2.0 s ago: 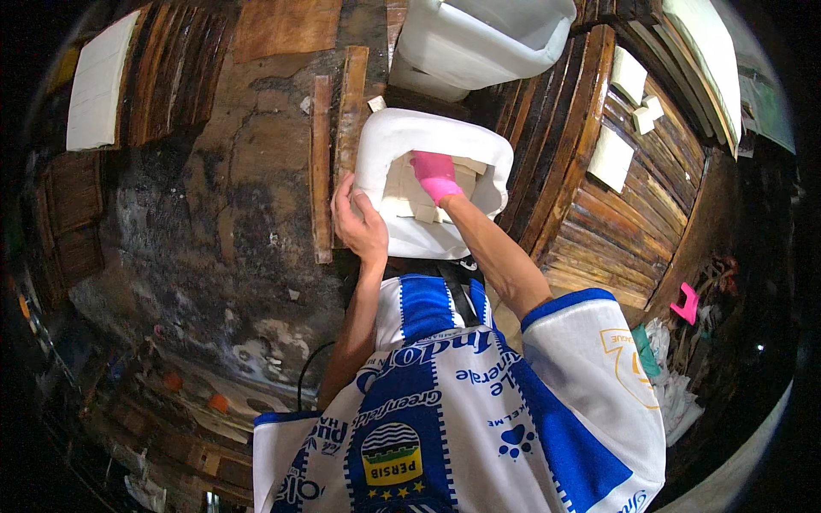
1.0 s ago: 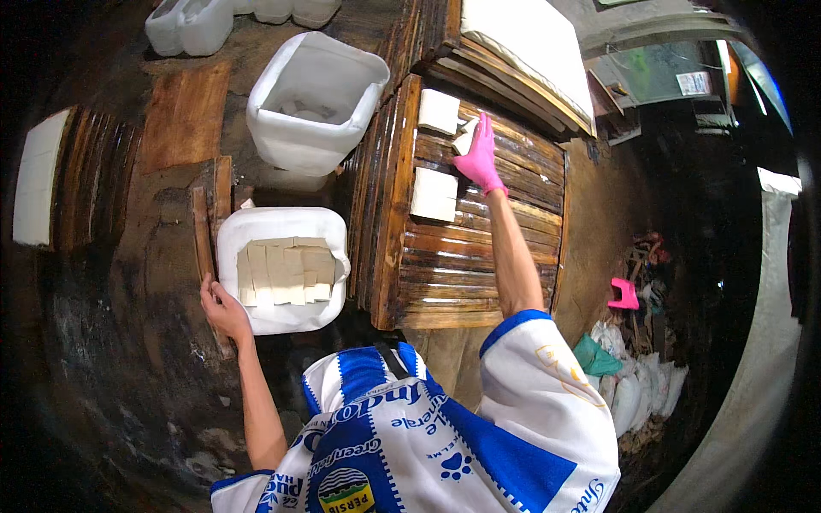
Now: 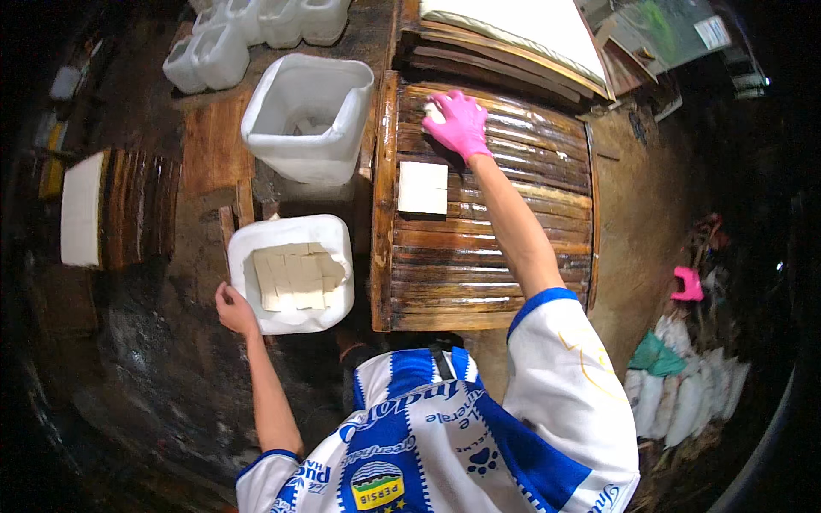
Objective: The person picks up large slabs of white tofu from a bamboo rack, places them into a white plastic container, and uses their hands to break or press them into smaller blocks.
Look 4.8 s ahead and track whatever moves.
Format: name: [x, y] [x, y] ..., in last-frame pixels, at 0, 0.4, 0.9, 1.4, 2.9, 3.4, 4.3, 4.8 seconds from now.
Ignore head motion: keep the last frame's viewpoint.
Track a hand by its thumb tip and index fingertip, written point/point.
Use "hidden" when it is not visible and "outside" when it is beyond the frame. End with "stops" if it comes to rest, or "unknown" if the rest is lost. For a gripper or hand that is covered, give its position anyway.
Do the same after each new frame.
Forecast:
white tofu block: [439, 117] [504, 197] [503, 196] [502, 235] hidden hidden hidden hidden
small white tofu strip: [412, 187] [412, 187] [412, 187] [412, 187] [412, 187] [412, 187] [407, 190] [424, 215]
left hand: [228, 287]/[224, 282] [409, 241]/[399, 211] [509, 220]/[483, 169] [517, 265]/[479, 204] [237, 301]/[229, 293] [234, 304]/[223, 296] [347, 279]/[349, 262] [355, 277]/[357, 276]
right hand: [430, 123]/[437, 102] [513, 191]/[518, 170] [527, 179]/[516, 170] [531, 204]/[487, 194] [337, 262]/[342, 259] [326, 268]/[323, 265] [419, 204]/[403, 169] [436, 227]/[414, 192]

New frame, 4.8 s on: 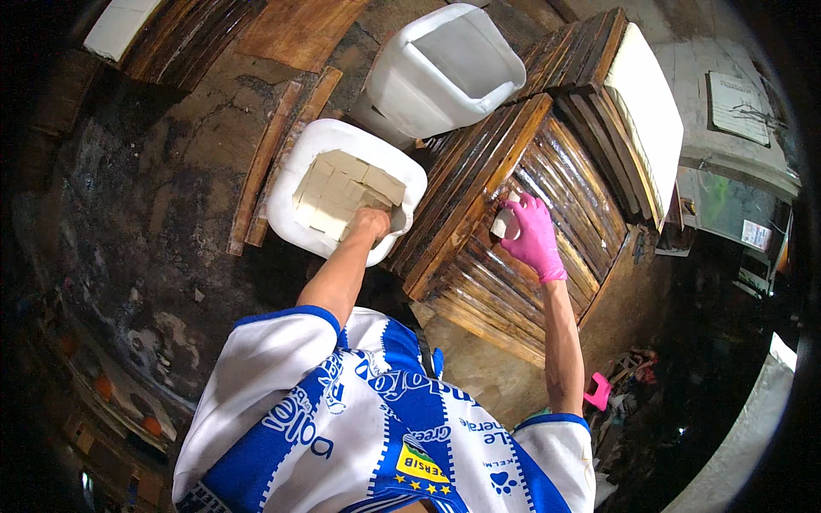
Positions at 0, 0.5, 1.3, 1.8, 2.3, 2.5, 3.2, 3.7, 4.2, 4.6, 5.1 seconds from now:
white cut-open plastic jerrycan: [346, 192] [346, 192] [346, 192] [346, 192] [346, 192] [346, 192] [346, 192] [351, 191] [360, 186] [341, 222] [337, 321]
small white tofu strip: [504, 223] [462, 232] [388, 203] hidden hidden hidden hidden hidden hidden hidden hidden
small white tofu strip: [523, 214] [523, 214] [523, 214] [523, 214] [520, 212] [452, 214] hidden hidden hidden hidden hidden
left hand: [378, 228]/[377, 227] [381, 208]/[387, 208] [262, 191]/[262, 176] [280, 190]/[273, 178] [280, 178]/[278, 172] [272, 183]/[269, 176] [287, 194]/[283, 182] [327, 252]/[319, 233] [303, 238]/[303, 214] [285, 273]/[285, 251] [282, 343]/[287, 325]
right hand: [504, 237]/[509, 200] [450, 246]/[458, 215] [374, 207]/[391, 194] [484, 201]/[502, 199] [523, 211]/[536, 206] [469, 197]/[449, 197] [330, 173]/[335, 181] [329, 260]/[349, 251] [345, 246]/[351, 239] [323, 274]/[328, 267] [303, 355]/[309, 351]

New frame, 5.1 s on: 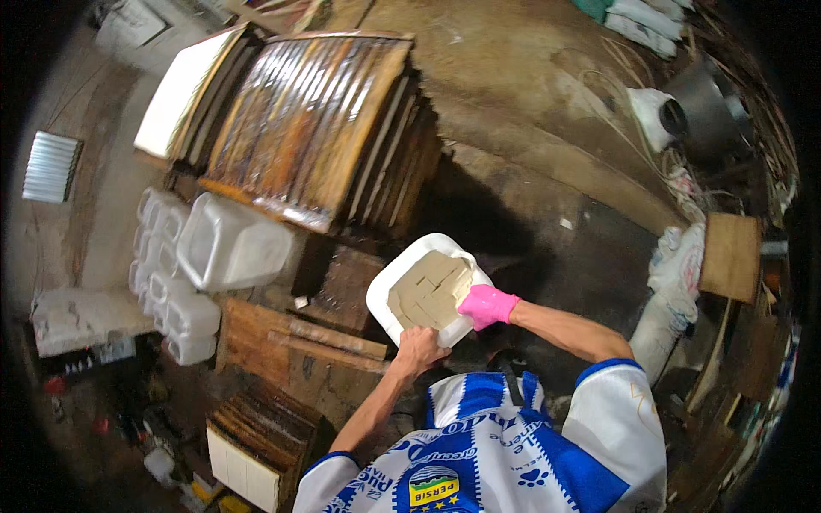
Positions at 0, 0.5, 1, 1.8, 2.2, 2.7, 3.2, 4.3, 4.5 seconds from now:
white cut-open plastic jerrycan: [428, 290] [573, 314] [600, 268] [591, 64] [519, 20] [403, 12] [356, 46] stops
left hand: [448, 352]/[431, 344] [533, 353]/[538, 346] [584, 296]/[587, 295] [593, 89]/[594, 88] [531, 41]/[530, 40] [420, 19]/[417, 21] [375, 26]/[375, 35] [412, 4]/[414, 7] [439, 19]/[441, 23]
right hand: [476, 325]/[473, 317] [557, 375]/[565, 367] [592, 298]/[599, 296] [607, 95]/[612, 97] [547, 29]/[551, 30] [426, 8]/[426, 8] [365, 30]/[363, 33] outside outside

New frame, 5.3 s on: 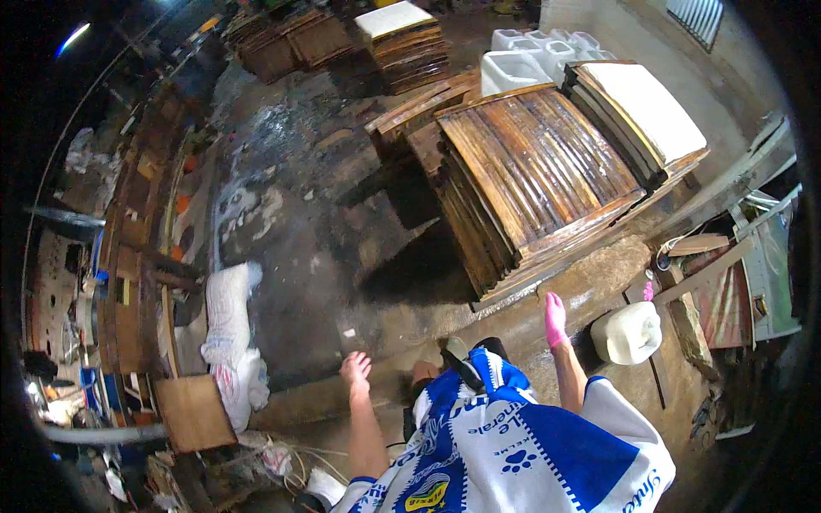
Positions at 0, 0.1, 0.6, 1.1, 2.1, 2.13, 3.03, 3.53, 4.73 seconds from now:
translucent cut-open plastic jerrycan: [513, 73] [513, 73] [513, 73] [513, 73] [513, 73] [513, 73] [513, 73] [513, 73] [456, 134]
slatted bamboo rack: [539, 167] [539, 167] [551, 164] [550, 170] [487, 93] [486, 95] [419, 129] [421, 141] [413, 113]
left hand: [357, 350]/[361, 348] [351, 333]/[353, 333] [407, 171]/[412, 177] [465, 135]/[468, 148] [411, 75]/[419, 79] [408, 71]/[416, 75] [333, 129]/[347, 129] [375, 150]/[380, 160] [383, 107]/[369, 118]
right hand: [554, 294]/[554, 292] [551, 275]/[551, 274] [550, 260]/[551, 267] [554, 241]/[555, 260] [594, 182]/[589, 190] [599, 166]/[594, 176] [393, 125]/[397, 133] [443, 97]/[449, 97] [423, 143]/[424, 138]

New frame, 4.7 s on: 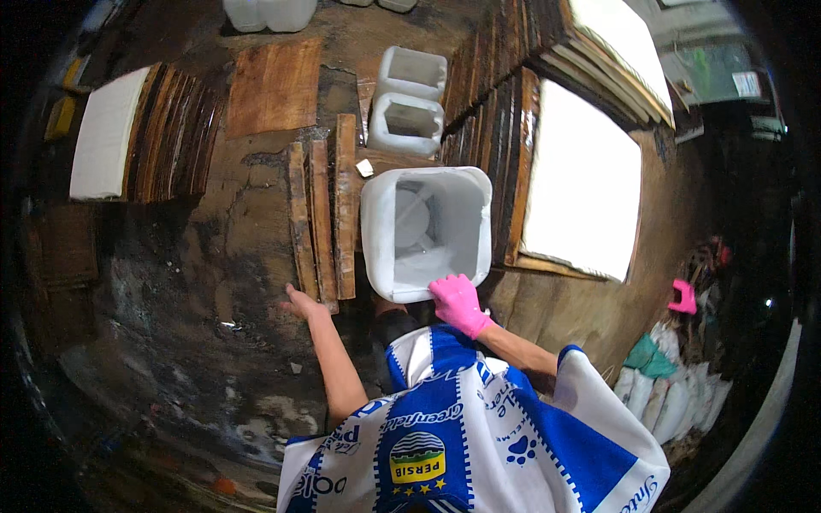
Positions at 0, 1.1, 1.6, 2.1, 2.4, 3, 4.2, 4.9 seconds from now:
white tofu slab: [603, 254] [604, 261] [611, 260] [640, 274] [494, 239] [413, 211] [454, 190] [454, 190]
white tofu slab: [564, 246] [564, 246] [564, 246] [564, 246] [564, 246] [564, 246] [564, 246] [535, 233]
left hand: [286, 288]/[284, 309] [589, 277]/[597, 239] [593, 279]/[603, 242] [646, 297]/[641, 247] [492, 220]/[452, 211] [407, 245]/[400, 223] [379, 215]/[351, 204] [539, 263]/[540, 225]
right hand: [439, 300]/[437, 296] [610, 262]/[615, 253] [622, 243]/[609, 235] [655, 273]/[630, 252] [504, 226]/[484, 223] [432, 213]/[417, 219] [462, 223]/[450, 228] [563, 228]/[545, 225]

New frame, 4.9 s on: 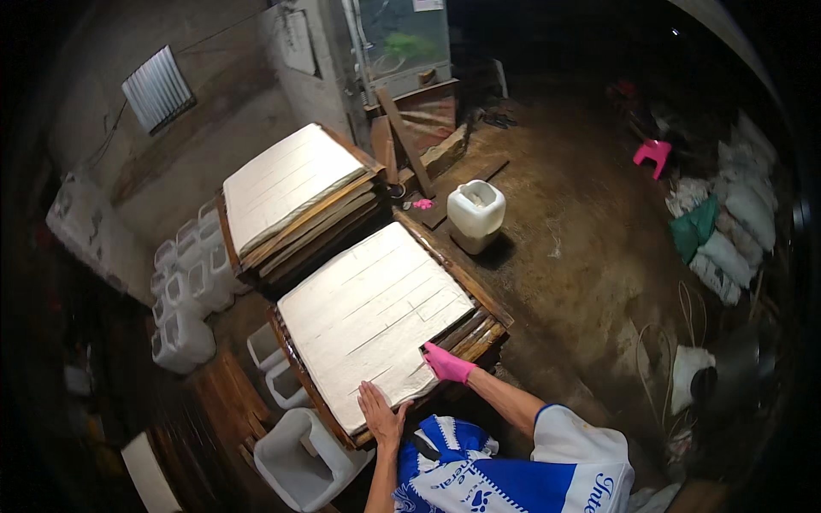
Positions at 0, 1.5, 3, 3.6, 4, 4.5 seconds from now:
white tofu slab: [405, 377] [359, 444] [322, 453] hidden hidden hidden
white tofu slab: [445, 309] [445, 309] [445, 309] [457, 305] [458, 306] [471, 322]
left hand: [410, 403]/[371, 385] [293, 470]/[297, 459] [280, 481]/[270, 484] [305, 485]/[293, 486] [311, 485]/[301, 483] [318, 434]/[304, 433]
right hand: [424, 347]/[411, 360] [333, 441]/[343, 442] [406, 344]/[409, 337] [475, 277]/[468, 275] [458, 271]/[445, 284] [488, 292]/[466, 298]

